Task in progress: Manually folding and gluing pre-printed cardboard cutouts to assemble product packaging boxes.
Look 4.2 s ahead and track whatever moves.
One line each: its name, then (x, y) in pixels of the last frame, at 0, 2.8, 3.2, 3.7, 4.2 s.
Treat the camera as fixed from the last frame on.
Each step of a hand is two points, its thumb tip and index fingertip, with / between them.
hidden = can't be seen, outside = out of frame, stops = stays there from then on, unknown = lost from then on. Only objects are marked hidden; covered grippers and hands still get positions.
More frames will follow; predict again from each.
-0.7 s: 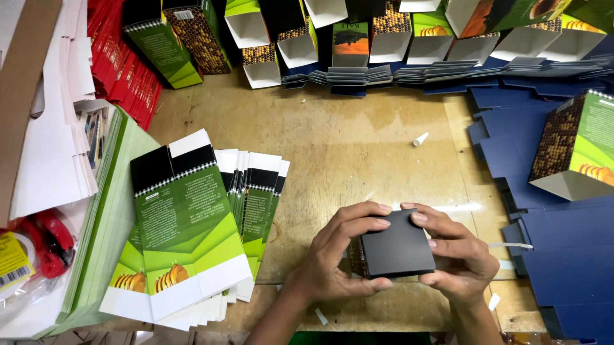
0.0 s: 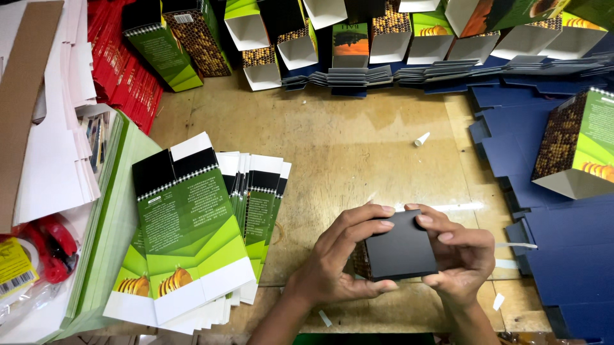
assembled green honey box with black end: (396, 247) (529, 120) stops
green honeycomb-print carton with open flaps: (186, 228) (21, 270) (331, 244) (371, 222) (376, 223)
left hand: (398, 286)/(389, 225) outside (315, 339)/(275, 288) (364, 243)/(322, 206) (381, 253)/(351, 190)
right hand: (429, 282)/(447, 242) (414, 326)/(391, 309) (407, 282)/(401, 219) (383, 257)/(402, 212) (367, 273)/(377, 216)

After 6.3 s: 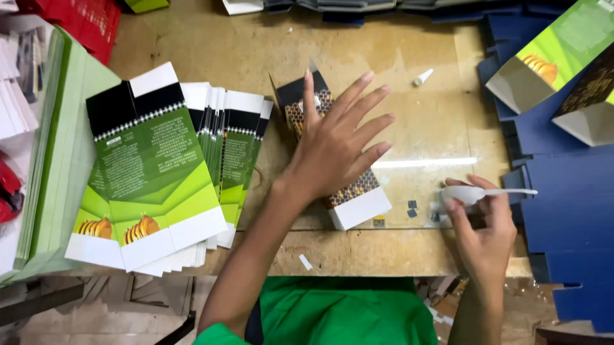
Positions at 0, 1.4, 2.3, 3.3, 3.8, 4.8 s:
green honeycomb-print carton with open flaps: (333, 149) (347, 140) (330, 135) (328, 135) (317, 134) (330, 149)
small white glue bottle with long nozzle: (464, 196) (435, 269) (425, 260) (427, 250) (498, 231) (449, 199)
left hand: (389, 142)/(390, 117) (386, 229)/(386, 154) (358, 169)/(373, 153) (360, 169)/(368, 156) (350, 168)/(358, 158) (350, 175)/(362, 170)
right hand: (451, 199)/(467, 186) (414, 253)/(419, 250) (408, 241)/(416, 245) (411, 232)/(429, 233) (493, 232)/(516, 216) (356, 233)/(351, 225)

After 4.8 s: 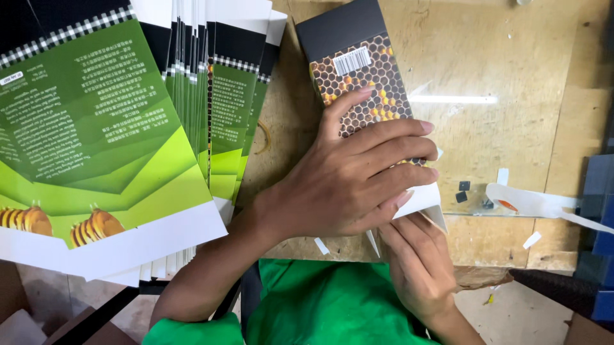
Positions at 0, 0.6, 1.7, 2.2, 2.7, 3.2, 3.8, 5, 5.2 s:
green honeycomb-print carton with open flaps: (372, 120) (373, 124) (393, 117) (399, 117) (389, 112) (383, 107) (380, 107) (377, 104) (378, 101)
small white glue bottle with long nozzle: (523, 202) (523, 202) (523, 202) (523, 202) (555, 318) (512, 271) (503, 256) (530, 201) (521, 193)
left hand: (412, 181)/(430, 175) (417, 180)/(437, 174) (488, 199)/(485, 145) (458, 150)/(457, 143) (438, 145)/(438, 143) (436, 139)/(431, 139) (428, 138)/(425, 138) (423, 145)/(422, 137) (429, 142)/(425, 138)
right hand: (389, 235)/(383, 223) (390, 228)/(380, 207) (411, 222)/(393, 213) (522, 232)/(611, 224) (574, 288)/(564, 328) (505, 244)/(522, 259) (489, 232)/(511, 243) (511, 195)/(552, 182) (520, 200)/(559, 197)

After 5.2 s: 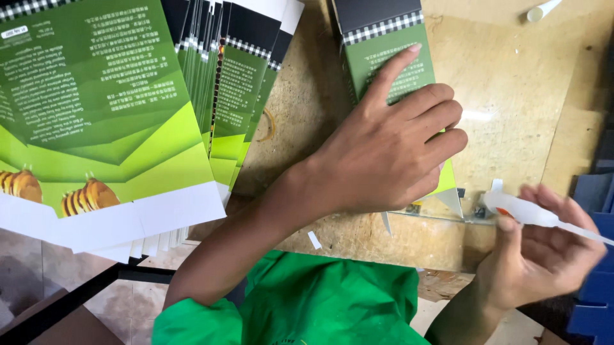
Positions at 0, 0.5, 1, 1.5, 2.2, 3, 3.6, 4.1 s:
green honeycomb-print carton with open flaps: (395, 105) (409, 113) (414, 113) (410, 117) (409, 121) (427, 131) (420, 115) (418, 96)
small white glue bottle with long nozzle: (518, 209) (520, 211) (520, 211) (520, 211) (520, 211) (520, 211) (520, 211) (545, 231)
left hand: (440, 150)/(438, 146) (457, 172)/(457, 170) (452, 167)/(456, 172) (448, 166)/(459, 170) (453, 168)/(465, 169) (486, 213)/(501, 138) (464, 277)/(510, 173) (444, 182)/(522, 182)
right hand: (518, 215)/(556, 216) (446, 246)/(446, 226) (403, 260)/(392, 243) (402, 239)/(398, 221) (413, 234)/(394, 212) (452, 221)/(450, 200) (527, 230)/outside (545, 241)/(556, 223)

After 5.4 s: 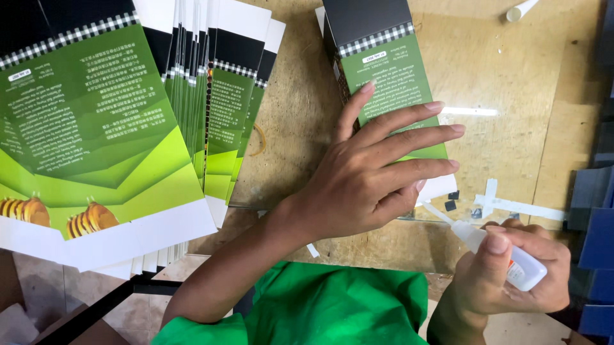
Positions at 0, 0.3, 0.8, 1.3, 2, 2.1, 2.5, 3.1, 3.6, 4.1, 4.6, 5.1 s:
green honeycomb-print carton with open flaps: (391, 101) (389, 99) (401, 107) (414, 106) (417, 110) (417, 112) (424, 121) (429, 117) (430, 133) (483, 97) (475, 79) (478, 70)
small white glue bottle with long nozzle: (507, 259) (556, 284) (527, 208) (527, 212) (527, 212) (527, 212) (527, 212) (527, 212) (527, 212) (527, 212) (526, 221) (552, 297)
left hand: (426, 173)/(454, 170) (423, 173)/(452, 169) (429, 185)/(456, 183) (441, 195)/(467, 194) (452, 200)/(473, 196) (452, 201)/(476, 198) (457, 210)/(486, 209) (460, 211)/(488, 210) (397, 289)/(438, 195) (412, 212)/(422, 138) (502, 177)/(501, 156) (517, 140)/(513, 140)
right hand: (499, 237)/(505, 237) (572, 272)/(558, 267) (505, 198)/(543, 198) (399, 258)/(400, 243) (404, 220)/(404, 233) (387, 219)/(400, 223) (375, 232)/(404, 223) (373, 255)/(405, 226) (441, 241)/(467, 196) (577, 331)/(595, 304) (519, 229)/(535, 210) (551, 275)/(547, 274)

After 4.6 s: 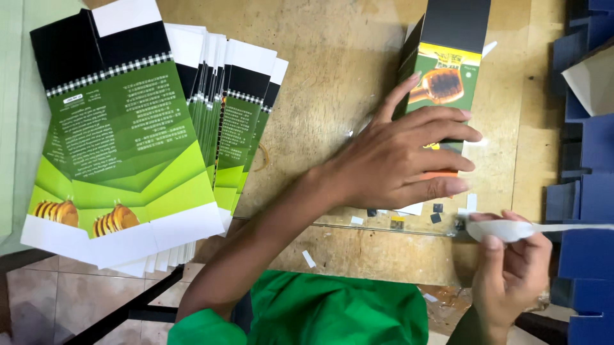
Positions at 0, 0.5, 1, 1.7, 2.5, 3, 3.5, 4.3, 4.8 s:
green honeycomb-print carton with open flaps: (436, 105) (441, 99) (435, 99) (435, 99) (429, 128) (430, 131) (430, 135) (437, 135) (437, 138)
small white glue bottle with long nozzle: (501, 230) (525, 296) (498, 255) (551, 301) (515, 230) (518, 233) stops
left hand: (461, 181)/(465, 167) (475, 153)/(475, 155) (467, 152)/(466, 158) (467, 151)/(465, 157) (463, 187)/(460, 189) (462, 189)/(463, 194) (461, 191)/(462, 193) (466, 192)/(475, 192) (468, 196)/(479, 195)
right hand: (493, 236)/(508, 220) (518, 271)/(519, 275) (487, 232)/(496, 240) (561, 280)/(547, 285) (499, 230)/(543, 219) (391, 271)/(403, 248) (370, 276)/(389, 236) (368, 259)/(392, 244) (362, 253)/(397, 242)

